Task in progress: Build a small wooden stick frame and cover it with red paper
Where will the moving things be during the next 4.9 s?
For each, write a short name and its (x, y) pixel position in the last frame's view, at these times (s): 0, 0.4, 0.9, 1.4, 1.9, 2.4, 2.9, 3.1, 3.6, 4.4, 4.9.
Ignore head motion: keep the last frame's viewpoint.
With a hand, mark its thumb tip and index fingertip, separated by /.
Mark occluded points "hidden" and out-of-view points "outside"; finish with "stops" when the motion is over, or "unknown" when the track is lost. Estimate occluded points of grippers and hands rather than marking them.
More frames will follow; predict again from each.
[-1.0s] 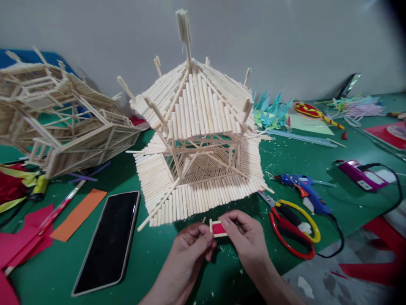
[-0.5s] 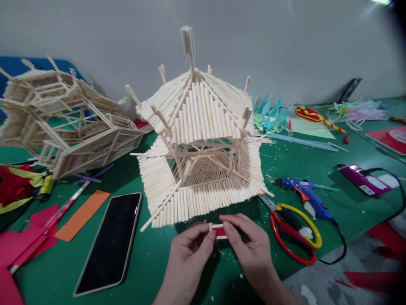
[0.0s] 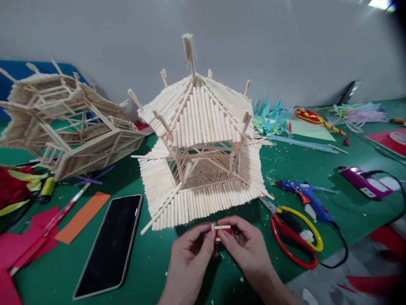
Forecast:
small wooden stick frame with red paper: (220, 233) (221, 233) (221, 234) (221, 235) (216, 231) (216, 235) (217, 233) (219, 235) (219, 238) stops
left hand: (218, 236)/(219, 229) (216, 238)/(218, 227) (215, 241)/(218, 228) (214, 241)/(219, 230) (213, 233)/(214, 226) (214, 230)/(217, 230) (210, 229)/(216, 223) (211, 232)/(217, 224) (214, 235)/(219, 228) (214, 233)/(221, 231) (214, 235)/(217, 238)
right hand: (219, 232)/(218, 226) (218, 234)/(219, 234) (216, 236)/(218, 236) (216, 236)/(217, 238) (217, 232)/(216, 231) (220, 230)/(220, 234) (220, 228)/(221, 232) (215, 233)/(217, 235) (214, 237)/(215, 238) (218, 232)/(218, 242) (223, 231)/(221, 242)

